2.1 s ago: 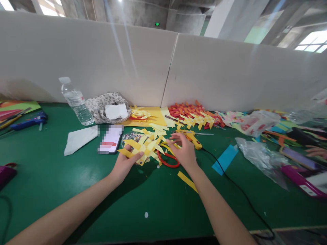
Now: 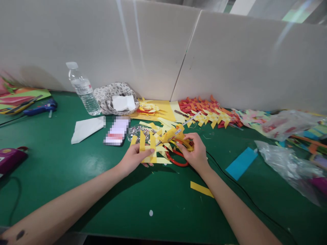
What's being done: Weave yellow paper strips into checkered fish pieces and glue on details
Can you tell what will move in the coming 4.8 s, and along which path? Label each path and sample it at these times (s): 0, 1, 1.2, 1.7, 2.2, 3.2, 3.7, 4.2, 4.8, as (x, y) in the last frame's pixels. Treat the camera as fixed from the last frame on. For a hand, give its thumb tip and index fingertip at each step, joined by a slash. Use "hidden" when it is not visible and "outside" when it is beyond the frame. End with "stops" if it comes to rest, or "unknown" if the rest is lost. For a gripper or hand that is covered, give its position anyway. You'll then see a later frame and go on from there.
yellow hot glue gun: (175, 135) (186, 136) (184, 135) (188, 137) stops
yellow woven paper fish: (147, 150) (136, 139) (135, 139) (136, 139) (136, 139) (142, 142) (138, 138) (144, 152) (146, 154)
yellow woven paper fish: (159, 143) (159, 143) (159, 143) (159, 143) (157, 144) (146, 169) (165, 146) (166, 151) (166, 158)
left hand: (156, 149)/(154, 152) (144, 136)/(141, 140) (142, 135)/(137, 140) (143, 136)/(139, 139) (143, 137)/(138, 139) (147, 139)/(145, 142) (139, 135)/(139, 137) (149, 150)/(157, 150) (152, 154)/(154, 152)
right hand: (179, 143)/(184, 140) (189, 138)/(196, 133) (176, 141)/(178, 140) (162, 150)/(161, 148) (170, 146)/(167, 147) (147, 173)/(153, 157) (168, 148)/(171, 146) (166, 154)/(163, 150) (164, 151)/(166, 151)

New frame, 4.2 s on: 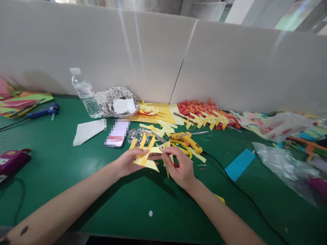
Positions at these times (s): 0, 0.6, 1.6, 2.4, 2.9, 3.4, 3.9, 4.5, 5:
yellow woven paper fish: (144, 154) (146, 155) (147, 162) (147, 163) (147, 163) (147, 164) (147, 164) (148, 160) (152, 146)
yellow woven paper fish: (165, 152) (165, 159) (169, 174) (168, 174) (167, 174) (166, 174) (165, 175) (165, 176) (163, 164)
left hand: (149, 151)/(156, 151) (151, 155)/(153, 154) (154, 167)/(149, 166) (154, 168)/(149, 168) (154, 169)/(149, 168) (154, 169)/(149, 169) (154, 172)/(146, 172) (154, 168)/(153, 165) (156, 156)/(156, 157)
right hand: (165, 155)/(162, 151) (163, 152)/(165, 152) (162, 168)/(170, 159) (161, 170)/(172, 159) (160, 169)/(171, 159) (158, 169)/(170, 159) (158, 170)/(170, 159) (158, 168)/(172, 159) (162, 155)/(177, 152)

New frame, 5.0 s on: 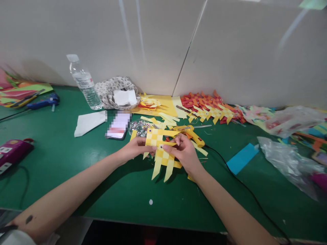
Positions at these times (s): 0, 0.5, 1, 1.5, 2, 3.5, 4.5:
yellow woven paper fish: (153, 138) (153, 139) (153, 138) (155, 140) (155, 141) (157, 123) (136, 120)
yellow woven paper fish: (165, 156) (162, 158) (162, 157) (162, 159) (162, 159) (162, 139) (146, 131)
left hand: (157, 148)/(158, 149) (157, 149)/(157, 145) (157, 148)/(156, 147) (158, 150)/(155, 152) (157, 149)/(150, 155) (157, 143)/(153, 141) (153, 143)/(149, 136)
right hand: (163, 147)/(179, 145) (160, 147)/(172, 144) (161, 147)/(172, 143) (163, 147)/(173, 144) (162, 148)/(175, 147) (171, 138)/(179, 134) (187, 134)/(197, 132)

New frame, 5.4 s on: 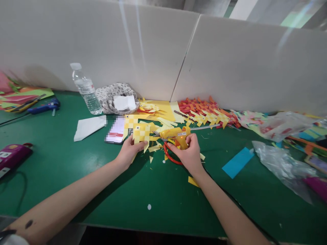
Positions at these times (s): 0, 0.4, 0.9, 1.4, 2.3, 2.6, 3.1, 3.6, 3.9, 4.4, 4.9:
yellow hot glue gun: (176, 135) (173, 137) (173, 137) (173, 137) (187, 132) (184, 132) (186, 132) stops
yellow woven paper fish: (131, 123) (131, 126) (130, 124) (131, 125) (131, 126) (131, 125) (134, 124) (135, 125) (135, 124) (137, 123) (138, 122)
yellow woven paper fish: (142, 133) (141, 134) (141, 133) (141, 134) (141, 134) (141, 134) (144, 134) (145, 134) (146, 134) stops
yellow woven paper fish: hidden hidden hidden hidden hidden hidden (150, 107) (171, 85) (182, 147) (178, 173) (161, 156)
left hand: (149, 142)/(144, 137) (148, 142)/(144, 136) (149, 143)/(145, 136) (149, 142)/(145, 139) (148, 141)/(144, 138) (148, 141)/(144, 138) (151, 142)/(148, 138) (151, 141)/(149, 137) (151, 141)/(148, 138) (150, 141)/(149, 139) (154, 144)/(150, 140)
right hand: (170, 144)/(189, 144) (172, 144)/(184, 145) (172, 144)/(183, 146) (174, 144)/(183, 146) (187, 138)/(194, 136) (186, 133)/(187, 133) (154, 109)/(155, 106) (177, 89)/(175, 87) (196, 143)/(190, 145) (176, 166)/(180, 162) (163, 149)/(158, 148)

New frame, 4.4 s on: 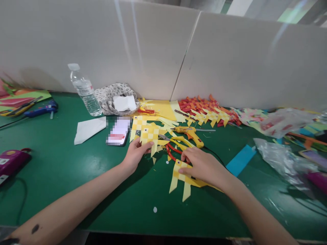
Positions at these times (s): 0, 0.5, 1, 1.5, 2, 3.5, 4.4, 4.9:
yellow woven paper fish: (139, 124) (140, 123) (143, 124) (143, 123) (142, 124) (146, 126) (149, 128) (150, 128)
yellow woven paper fish: (150, 135) (151, 135) (152, 136) (152, 137) (152, 137) (154, 139) (157, 141) (157, 142)
yellow woven paper fish: (183, 174) (165, 157) (165, 155) (165, 155) (165, 156) (165, 158) (166, 162) (167, 163)
left hand: (154, 142)/(152, 140) (157, 145)/(153, 141) (158, 147)/(156, 142) (159, 149)/(156, 142) (158, 147)/(155, 142) (159, 151)/(157, 143) (162, 156)/(160, 146) (163, 156)/(160, 146)
right hand: (181, 167)/(185, 163) (166, 150)/(161, 149) (164, 149)/(165, 149) (164, 147)/(166, 147) (164, 148)/(166, 149) (167, 150)/(173, 143) (166, 152)/(172, 145) (166, 152)/(172, 147)

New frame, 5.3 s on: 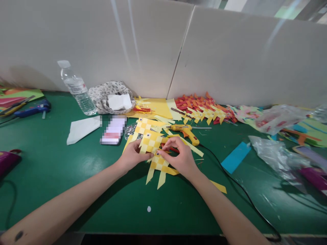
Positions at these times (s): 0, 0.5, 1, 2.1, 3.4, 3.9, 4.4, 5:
yellow woven paper fish: (144, 126) (142, 126) (141, 126) (144, 127) (141, 127) (142, 125) (142, 126) (137, 127)
yellow woven paper fish: (160, 162) (159, 160) (158, 159) (159, 163) (160, 161) (158, 157) (159, 158) (156, 154)
yellow woven paper fish: hidden hidden hidden hidden hidden (141, 101) (153, 105) (178, 113)
left hand: (156, 156)/(155, 145) (155, 154)/(153, 142) (155, 153)/(152, 142) (156, 155)/(154, 145) (155, 152)/(153, 141) (154, 151)/(152, 140) (153, 150)/(152, 141) (152, 147)/(147, 137)
right hand: (159, 151)/(167, 147) (161, 149)/(169, 145) (161, 150)/(170, 144) (159, 153)/(168, 151) (167, 137)/(170, 137) (141, 98)/(143, 95) unknown

